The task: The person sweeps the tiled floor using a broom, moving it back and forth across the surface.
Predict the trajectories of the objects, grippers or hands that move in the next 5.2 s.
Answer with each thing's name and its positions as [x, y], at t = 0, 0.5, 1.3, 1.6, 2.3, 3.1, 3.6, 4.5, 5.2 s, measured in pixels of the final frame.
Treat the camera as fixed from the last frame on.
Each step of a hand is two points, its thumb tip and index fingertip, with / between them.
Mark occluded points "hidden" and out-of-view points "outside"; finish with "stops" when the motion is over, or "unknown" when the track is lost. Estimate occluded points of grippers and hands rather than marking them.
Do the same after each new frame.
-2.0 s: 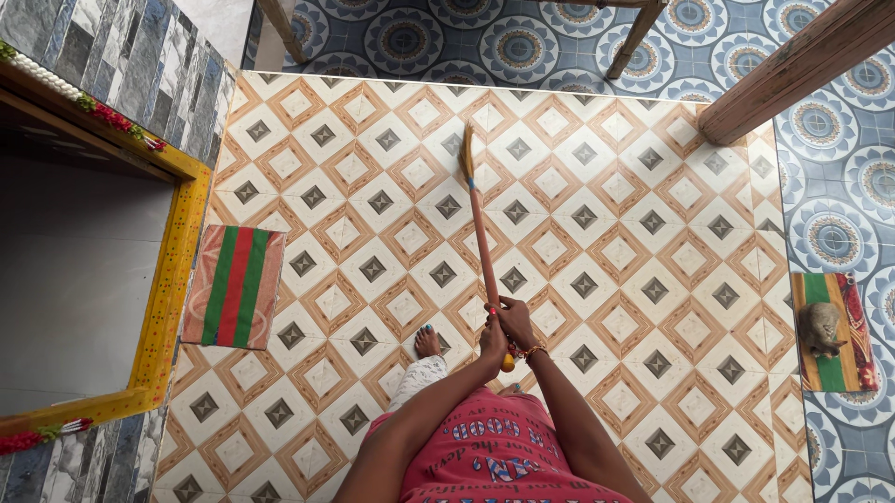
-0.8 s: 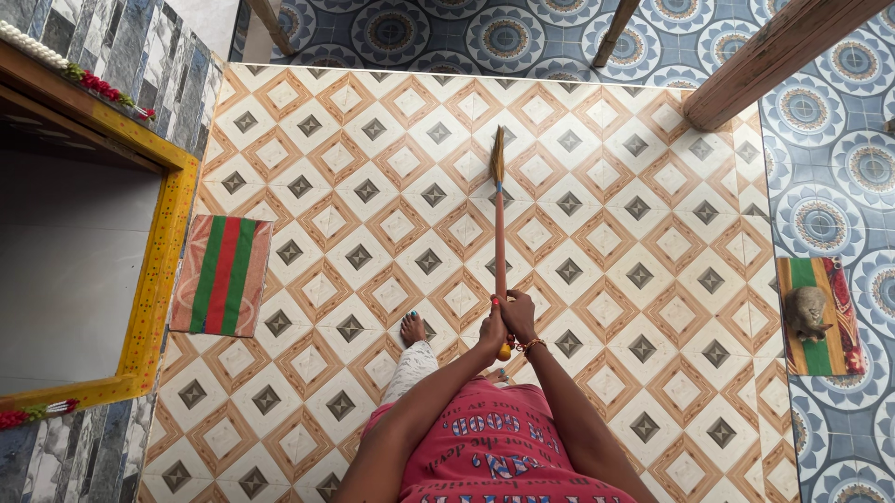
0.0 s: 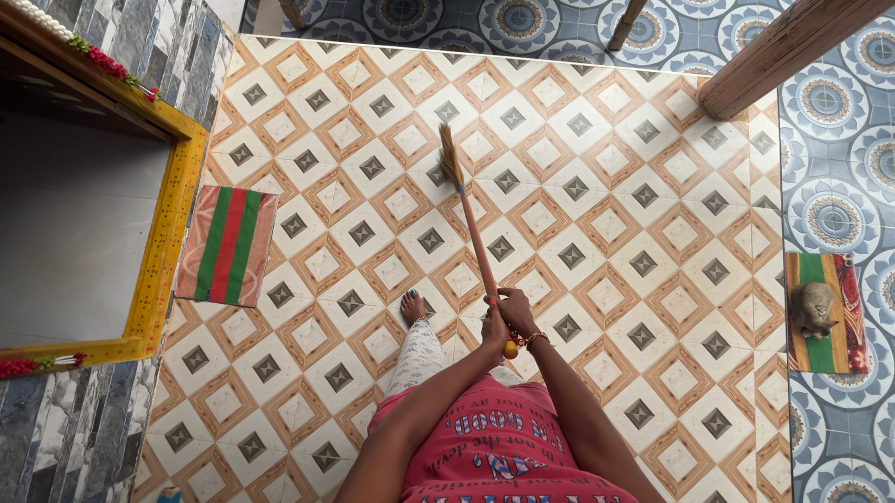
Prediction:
grass broom with pink handle: [475, 239] [511, 247] [538, 253] [529, 247] [503, 220] [540, 201] [503, 175] [520, 165] [502, 151]
left hand: [492, 294]/[508, 313] [510, 302]/[528, 330] [524, 308]/[531, 338] [523, 310]/[532, 338] [514, 278]/[522, 301] [530, 257]/[537, 287] [510, 230]/[521, 255] [511, 215]/[522, 248] [508, 200]/[523, 228]
right hand: [484, 297]/[492, 293] [505, 303]/[515, 301] [519, 305]/[527, 307] [516, 304]/[525, 299] [505, 279]/[507, 277] [526, 255]/[527, 256] [503, 228]/[508, 227] [510, 212]/[518, 213] [501, 200]/[508, 203]

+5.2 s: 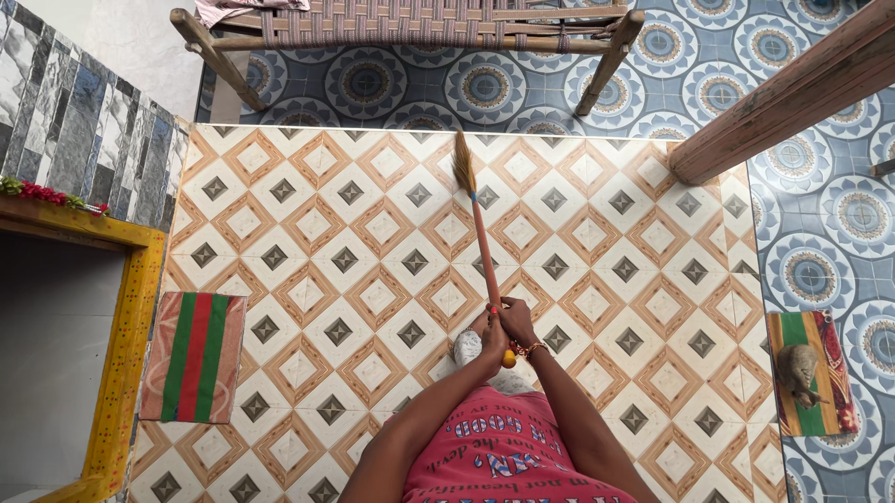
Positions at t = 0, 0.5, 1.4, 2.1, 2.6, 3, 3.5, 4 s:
grass broom with pink handle: [484, 247] [492, 238] [521, 219] [513, 203] [512, 200] [519, 207] [517, 224] [508, 240]
left hand: [493, 302]/[511, 327] [500, 288]/[517, 309] [513, 267]/[527, 299] [509, 248]/[525, 278] [512, 245]/[525, 272] [518, 252]/[529, 278] [515, 273]/[527, 298] [509, 288]/[520, 316]
right hand: [486, 304]/[494, 301] [492, 290]/[503, 286] [509, 267]/[521, 267] [507, 250]/[519, 246] [504, 249]/[513, 253] [508, 251]/[510, 260] [505, 272]/[509, 280] [499, 289]/[502, 296]

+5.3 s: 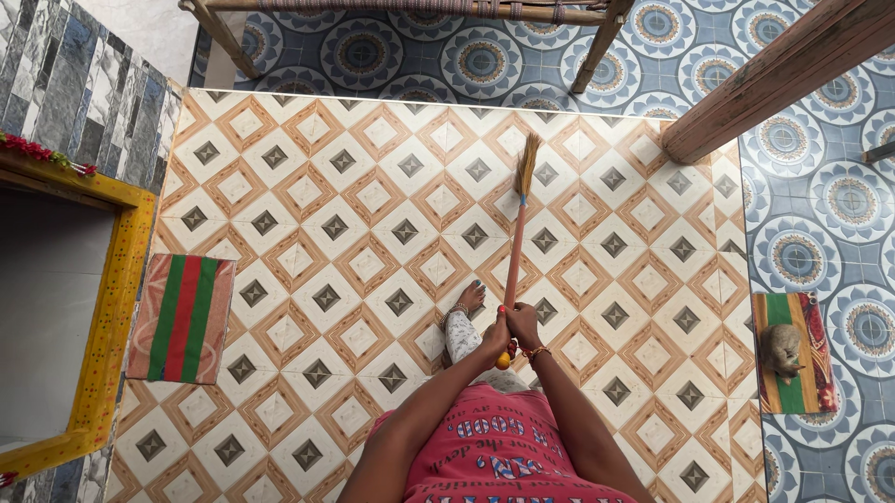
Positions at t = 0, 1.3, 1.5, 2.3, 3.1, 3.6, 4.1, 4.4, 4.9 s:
grass broom with pink handle: [516, 251] [528, 259] [543, 257] [550, 234] [544, 224] [574, 229] [569, 234] [545, 233] [515, 240]
left hand: [500, 301]/[515, 335] [520, 311]/[535, 342] [530, 306]/[542, 339] [539, 282]/[551, 316] [546, 269]/[561, 294] [562, 268]/[569, 298] [550, 273]/[557, 305] [537, 278]/[548, 311] [515, 289]/[526, 319]
right hand: [499, 302]/[503, 309] [516, 312]/[521, 313] [526, 308]/[531, 312] [538, 282]/[539, 287] [539, 272]/[542, 276] [552, 271]/[559, 281] [547, 271]/[552, 282] [531, 277]/[534, 286] [506, 291]/[509, 296]

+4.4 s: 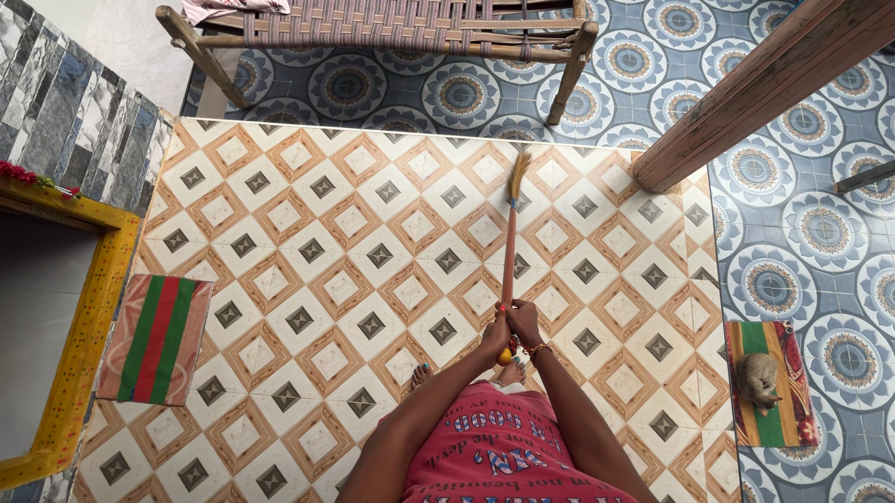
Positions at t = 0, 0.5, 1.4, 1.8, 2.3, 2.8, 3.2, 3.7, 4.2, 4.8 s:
grass broom with pink handle: [509, 256] [481, 262] [526, 295] [488, 270] [488, 284] [542, 300] [553, 296] [510, 283] [511, 296] [561, 311]
left hand: [502, 299]/[513, 331] [481, 310]/[493, 340] [488, 337]/[488, 371] [478, 337]/[489, 366] [491, 341]/[508, 365] [531, 350]/[534, 380] [535, 344]/[537, 372] [519, 343]/[531, 359] [526, 344]/[543, 363] [552, 359]/[558, 391]
right hand: [496, 299]/[500, 307] [472, 312]/[476, 317] [490, 334]/[497, 338] [475, 332]/[480, 329] [484, 342]/[490, 340] [524, 348]/[528, 349] [528, 340]/[533, 345] [508, 339]/[510, 334] [514, 349]/[516, 346] [543, 361]/[545, 362]

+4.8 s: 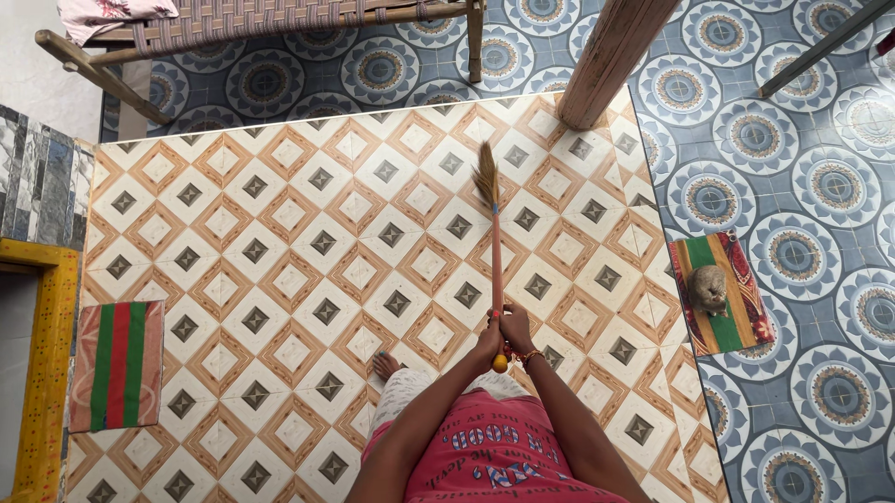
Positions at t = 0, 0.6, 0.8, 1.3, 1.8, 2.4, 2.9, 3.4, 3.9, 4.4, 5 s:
grass broom with pink handle: [496, 257] [479, 257] [451, 258] [421, 280] [455, 286] [448, 286] [411, 286] [447, 292] [497, 294] [496, 283] [467, 298]
left hand: [495, 305]/[507, 334] [473, 308]/[488, 340] [458, 312]/[476, 339] [429, 337]/[453, 356] [441, 339]/[452, 373] [441, 343]/[455, 372] [429, 347]/[455, 366] [458, 345]/[478, 372] [493, 344]/[504, 375] [501, 339]/[516, 368] [490, 344]/[517, 364]
right hand: [485, 308]/[490, 310] [469, 305]/[474, 307] [452, 312]/[455, 310] [423, 337]/[432, 332] [437, 337]/[450, 336] [438, 340]/[444, 341] [422, 346]/[431, 334] [451, 348]/[458, 344] [486, 345]/[496, 343] [495, 337]/[498, 333] [485, 351]/[487, 344]

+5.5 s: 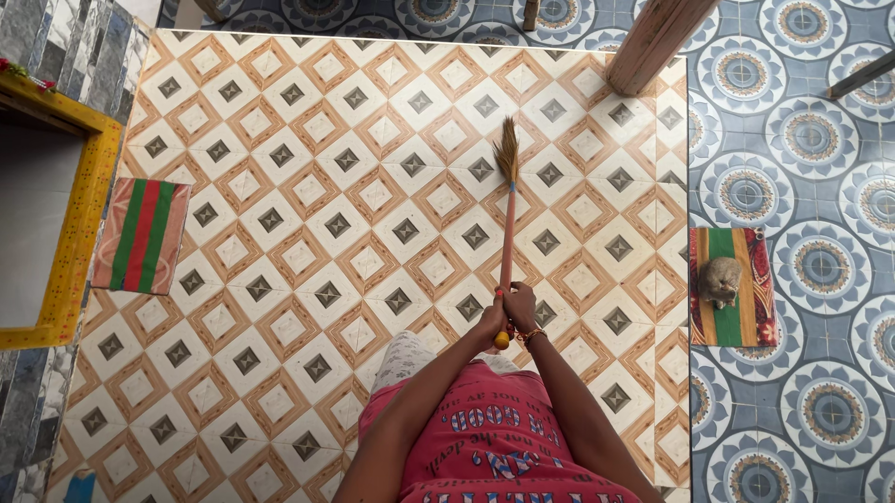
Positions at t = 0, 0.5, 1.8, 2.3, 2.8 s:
grass broom with pink handle: [509, 233] [490, 234] [476, 265] [475, 266] [452, 260]
left hand: [498, 285]/[511, 313] [477, 282]/[491, 313] [463, 315]/[466, 347] [458, 315]/[461, 347] [448, 311]/[459, 340]
right hand: [497, 284]/[506, 284] [478, 280]/[485, 283] [455, 319]/[469, 320] [454, 314]/[466, 318] [442, 312]/[454, 311]

